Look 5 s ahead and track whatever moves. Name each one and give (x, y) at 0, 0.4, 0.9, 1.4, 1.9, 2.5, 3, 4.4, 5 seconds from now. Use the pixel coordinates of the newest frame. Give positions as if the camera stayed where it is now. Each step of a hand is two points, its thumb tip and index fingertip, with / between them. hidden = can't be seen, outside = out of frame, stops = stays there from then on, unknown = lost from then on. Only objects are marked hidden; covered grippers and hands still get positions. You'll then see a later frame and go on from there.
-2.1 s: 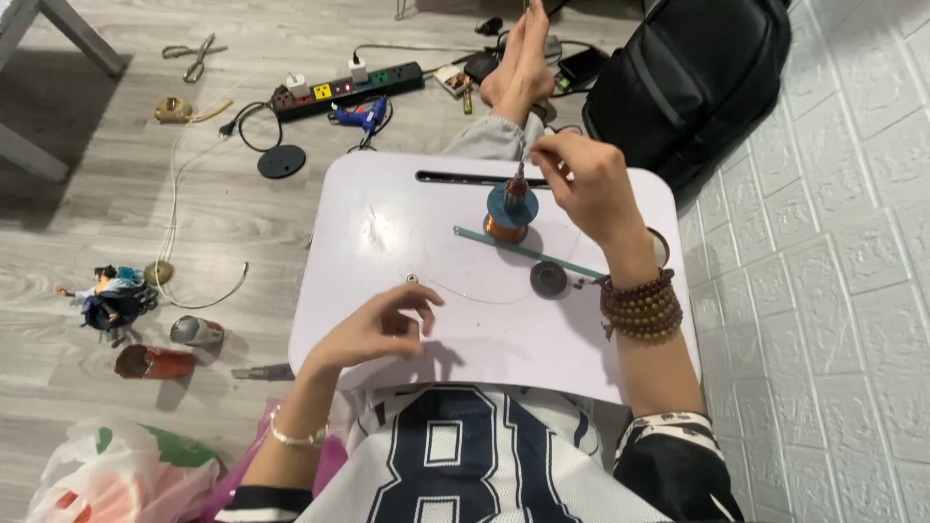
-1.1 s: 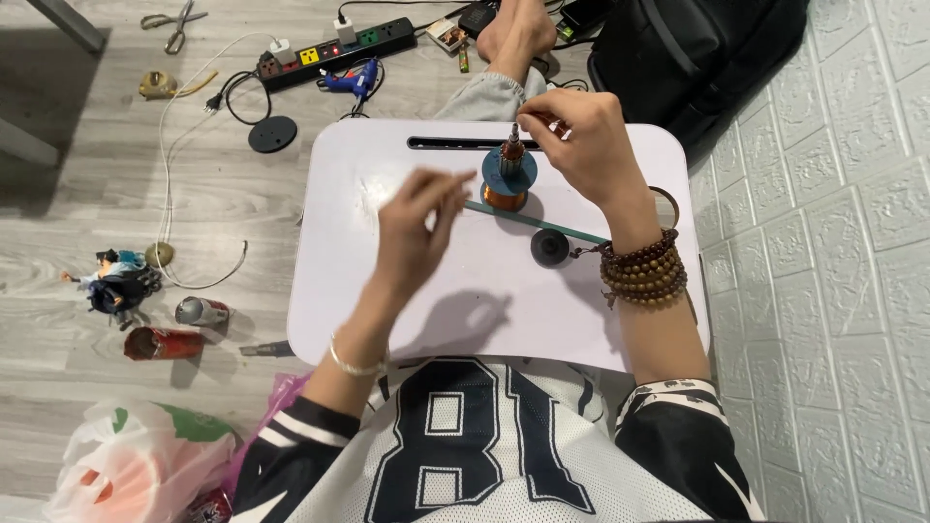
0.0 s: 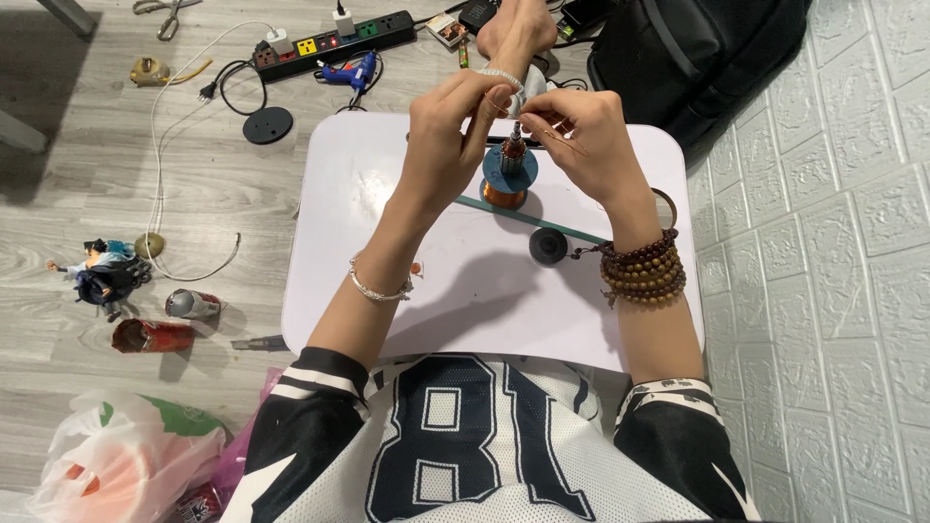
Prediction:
thin copper wire strand: (519, 105) (521, 107) (576, 184) (576, 190) (576, 195) (524, 114) (520, 112) (565, 191) (575, 192)
left hand: (509, 93)/(515, 90) (517, 100)/(520, 96) (512, 116)/(521, 106) (512, 121)/(522, 109) stops

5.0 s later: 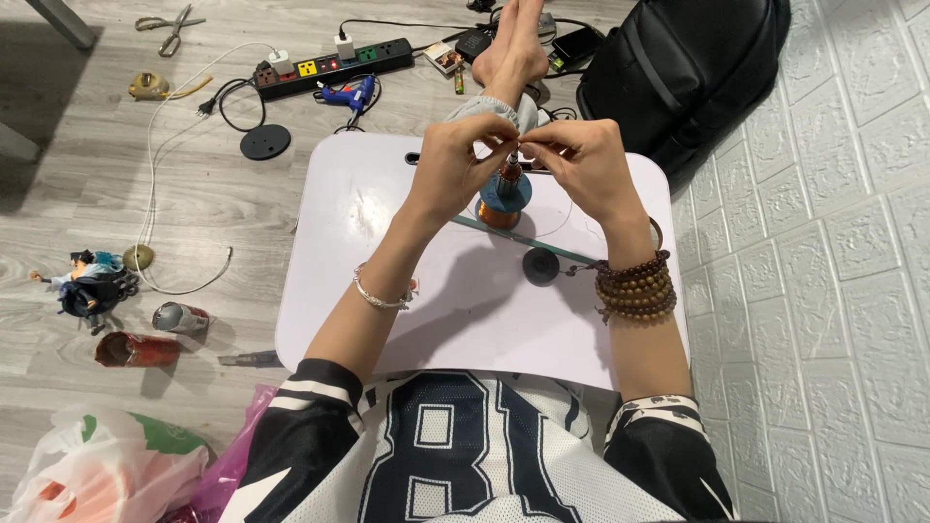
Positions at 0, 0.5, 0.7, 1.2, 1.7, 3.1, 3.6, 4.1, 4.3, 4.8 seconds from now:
thin copper wire strand: (570, 211) (552, 196) (560, 202) (575, 219) (574, 221) (558, 155) (588, 170) (569, 160) (569, 161) (590, 180)
left hand: (512, 145)/(521, 135) (516, 141)/(522, 129) (515, 141)/(521, 129) (514, 145)/(522, 137) (516, 144)/(526, 139) (515, 144)/(526, 134) (511, 142)/(523, 131) (504, 133)/(531, 110) (507, 136)/(508, 123) (512, 137)/(515, 130)

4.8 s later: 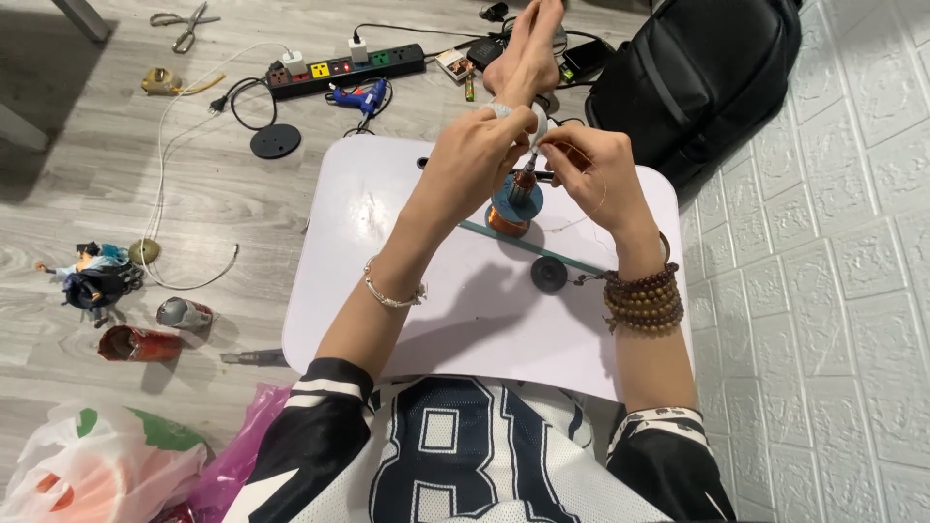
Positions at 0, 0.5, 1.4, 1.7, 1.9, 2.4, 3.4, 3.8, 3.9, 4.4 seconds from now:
thin copper wire strand: (602, 186) (595, 226) (590, 219) (603, 210) (605, 203) (595, 201) (574, 225) (541, 145) (540, 141) (537, 137)

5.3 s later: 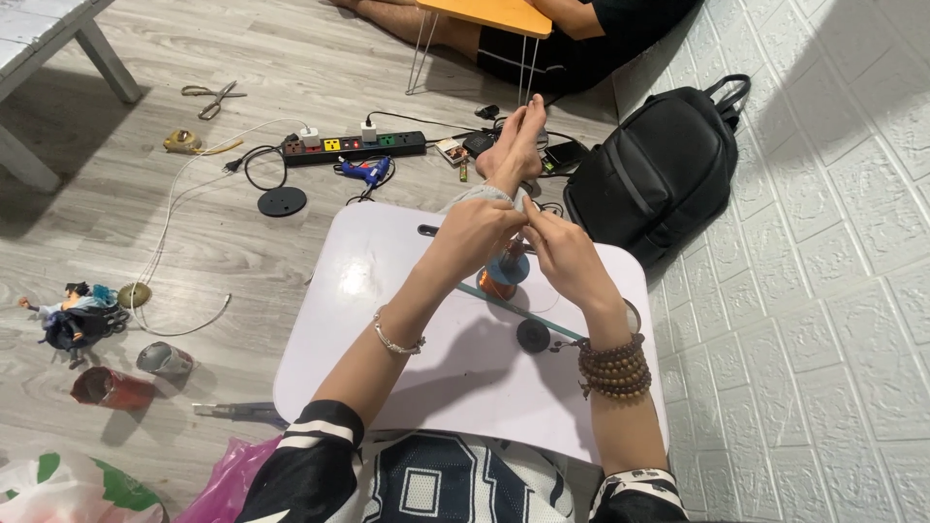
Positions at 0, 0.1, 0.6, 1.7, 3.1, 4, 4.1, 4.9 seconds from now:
thin copper wire strand: (526, 221) (525, 222) (522, 226) (563, 292) (543, 214) (547, 227) (548, 228) (517, 220)
left hand: (513, 230)/(523, 228) (517, 226)/(525, 227) (517, 229)/(526, 231) (521, 229)/(530, 229) (544, 226)/(551, 218) stops
right hand: (525, 226)/(521, 198) (524, 225)/(521, 194) (523, 230)/(519, 191) (533, 222)/(527, 221) (550, 226)/(549, 225) (543, 242)/(545, 243) (544, 245)/(544, 241) (546, 236)/(544, 233)

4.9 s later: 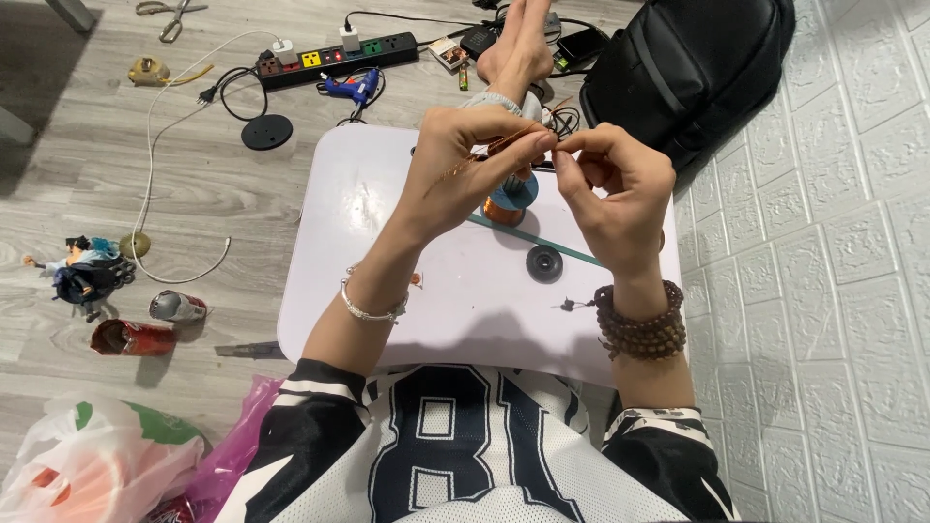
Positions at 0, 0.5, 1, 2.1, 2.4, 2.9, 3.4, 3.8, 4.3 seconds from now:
thin copper wire strand: (520, 134) (557, 144) (489, 233) (413, 249) (435, 204) (536, 141) (591, 73) (578, 82) (576, 49)
left hand: (545, 141)/(558, 137) (543, 143)/(554, 146) (543, 145)/(552, 143) (487, 95)/(494, 90) (491, 98)/(491, 87) (475, 119)/(471, 115) (534, 203)/(535, 210) (542, 222)/(537, 228) (547, 184)/(541, 198)
right hand: (556, 151)/(554, 148) (555, 154)/(550, 153) (559, 155)/(551, 154) (441, 325)/(440, 308) (491, 336)/(466, 350) (613, 210)/(612, 200) (564, 162)/(547, 191) (571, 154)/(556, 185) (569, 158)/(562, 136)

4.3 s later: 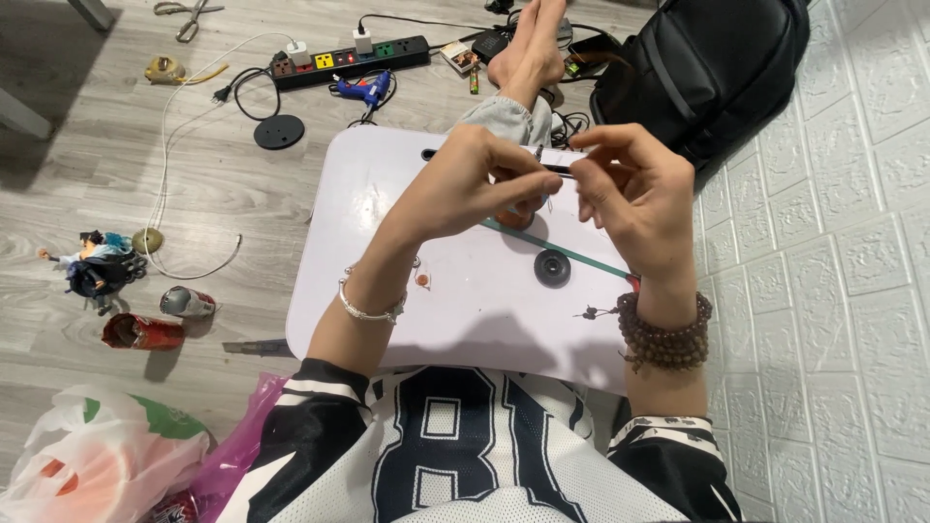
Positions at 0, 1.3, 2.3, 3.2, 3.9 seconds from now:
thin copper wire strand: (589, 55) (478, 107) (491, 273) (560, 171) (461, 220)
left hand: (557, 188)/(550, 201) (550, 155)/(562, 153) (557, 166)/(563, 158) (556, 161)/(564, 151) (552, 171)/(564, 159)
right hand: (579, 162)/(573, 140) (562, 169)/(558, 166) (560, 173)/(550, 174) (564, 177)/(560, 169) (568, 175)/(561, 171)

